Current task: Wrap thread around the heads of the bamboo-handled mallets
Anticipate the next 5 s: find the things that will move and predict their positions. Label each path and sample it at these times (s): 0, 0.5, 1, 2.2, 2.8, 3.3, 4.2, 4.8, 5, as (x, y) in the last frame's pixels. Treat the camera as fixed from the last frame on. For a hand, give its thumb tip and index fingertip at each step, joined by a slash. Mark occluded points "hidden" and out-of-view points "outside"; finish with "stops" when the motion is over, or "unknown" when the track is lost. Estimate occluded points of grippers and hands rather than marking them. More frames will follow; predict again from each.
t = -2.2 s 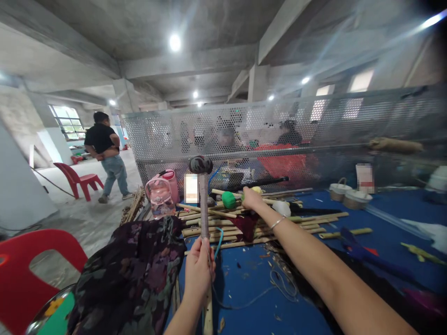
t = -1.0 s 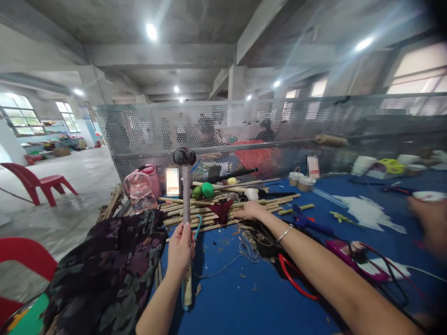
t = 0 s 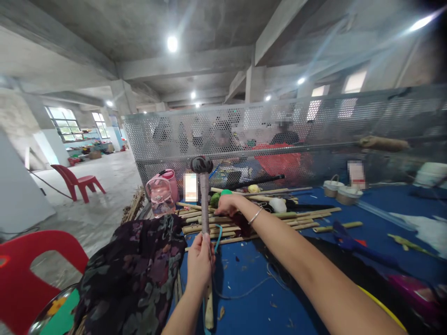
bamboo-handled mallet with dark head: (205, 233) (208, 232) (208, 232) (210, 235) (210, 235) (212, 236) (230, 240) (235, 245) (237, 246)
thin beige thread: (273, 274) (273, 274) (273, 274) (279, 269) (269, 225) (302, 306) (284, 324) (282, 327) (280, 326)
bright green yarn ball: (226, 195) (228, 193) (237, 185) stops
left hand: (209, 233)/(210, 242) (212, 233)/(212, 242) (212, 233)/(212, 243) (214, 236)/(214, 244) (215, 237)/(215, 245) (217, 239)/(218, 245) (233, 248)/(233, 240) (236, 254)/(235, 242) (236, 255)/(236, 242)
right hand: (215, 208)/(220, 207) (225, 197)/(231, 191) (237, 187)/(243, 178) (255, 184)/(253, 190) (258, 112)/(257, 101) (347, 314)/(309, 272) (242, 257)/(236, 243) (239, 266)/(238, 248) (236, 262)/(236, 257)

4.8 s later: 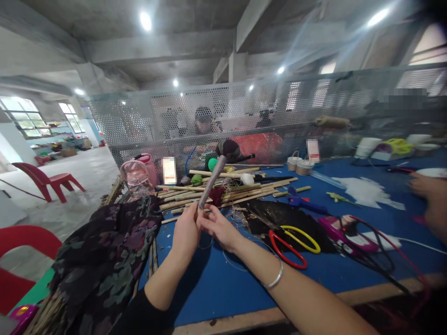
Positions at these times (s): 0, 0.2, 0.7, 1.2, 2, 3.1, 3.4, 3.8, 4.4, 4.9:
bamboo-handled mallet with dark head: (200, 207) (202, 208) (201, 206) (202, 210) (210, 208) (214, 215) (216, 217) (212, 218) stops
thin beige thread: (224, 249) (223, 251) (217, 252) (215, 254) (221, 251) (217, 260) (221, 258) stops
left hand: (201, 213)/(202, 206) (202, 215)/(203, 205) (201, 213)/(202, 203) (202, 216)/(204, 206) (213, 213)/(214, 217) (220, 225)/(214, 223) (219, 228)/(219, 230) (220, 232)/(216, 233) (220, 232)/(218, 229) (217, 230)/(212, 230)
right hand: (200, 218)/(203, 209) (200, 218)/(202, 216) (205, 212)/(205, 202) (206, 215)/(201, 217) (211, 209)/(208, 210) (209, 217)/(211, 215) (213, 216)/(210, 214) (210, 219)/(208, 218) (209, 222)/(208, 218) (207, 222)/(207, 219)

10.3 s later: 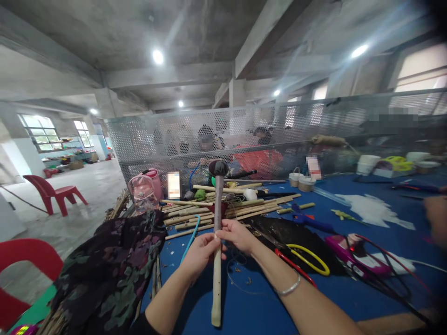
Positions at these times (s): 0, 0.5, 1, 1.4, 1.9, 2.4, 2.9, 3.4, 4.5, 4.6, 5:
bamboo-handled mallet with dark head: (218, 234) (218, 231) (213, 225) (211, 226) stops
left hand: (223, 238)/(223, 241) (223, 236)/(224, 241) (214, 229)/(217, 236) (216, 230)/(210, 226) (215, 233)/(212, 222) (214, 236)/(212, 225) (209, 234)/(207, 223) (210, 237)/(209, 223) (209, 233)/(209, 229) stops
right hand: (216, 233)/(216, 233) (215, 230)/(216, 229) (216, 227)/(216, 228) (214, 230)/(218, 233) (218, 220)/(216, 215) (211, 228)/(215, 234) (215, 221)/(217, 220) (214, 235)/(215, 227) (213, 228)/(215, 236) (212, 227)/(213, 234) (211, 231)/(212, 238)

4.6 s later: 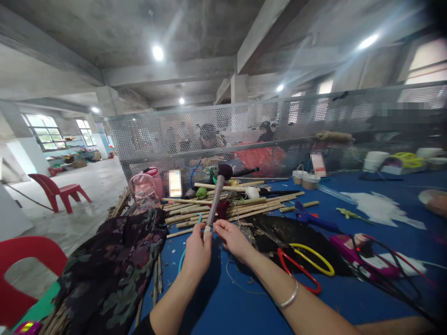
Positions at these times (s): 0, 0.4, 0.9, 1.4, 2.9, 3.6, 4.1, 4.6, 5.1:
bamboo-handled mallet with dark head: (208, 228) (210, 229) (212, 225) (217, 229) (219, 235) stops
thin beige thread: (228, 262) (228, 262) (228, 263) (229, 263) (229, 268) stops
left hand: (210, 231)/(209, 226) (211, 234)/(211, 227) (215, 228)/(215, 230) (223, 236)/(215, 237) (228, 248)/(220, 248) (227, 244)/(226, 247) (228, 244)/(223, 245) (228, 247)/(227, 245) (228, 249)/(226, 245)
right hand: (213, 226)/(214, 234) (212, 231)/(213, 238) (216, 224)/(216, 227) (215, 227)/(214, 229) (215, 236)/(217, 234) (219, 232)/(219, 231) stops

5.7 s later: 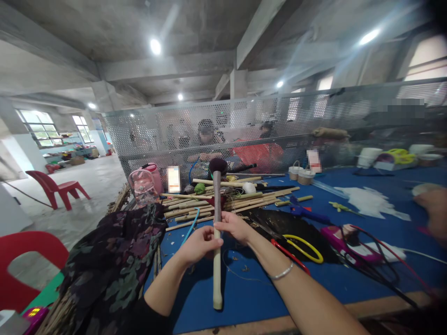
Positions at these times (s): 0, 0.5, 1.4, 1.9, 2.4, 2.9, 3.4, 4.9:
bamboo-handled mallet with dark head: (217, 226) (217, 230) (217, 225) (204, 219) (199, 212) (189, 208) (200, 214) (212, 218)
thin beige thread: (226, 259) (224, 257) (226, 256) (236, 243) (242, 237) (240, 235) (234, 229) (228, 237)
left hand: (225, 243)/(221, 239) (226, 240)/(217, 237) (223, 235)/(223, 233) (210, 221)/(209, 219) (203, 216)/(202, 212) (194, 212)/(194, 210) (205, 220)/(203, 211) (211, 219)/(215, 228)
right hand: (214, 227)/(216, 223) (213, 227)/(215, 224) (216, 226)/(216, 222) (228, 203)/(231, 211) (245, 195)/(242, 202) (236, 200)/(237, 205) (236, 198)/(234, 197) (212, 216)/(210, 218)

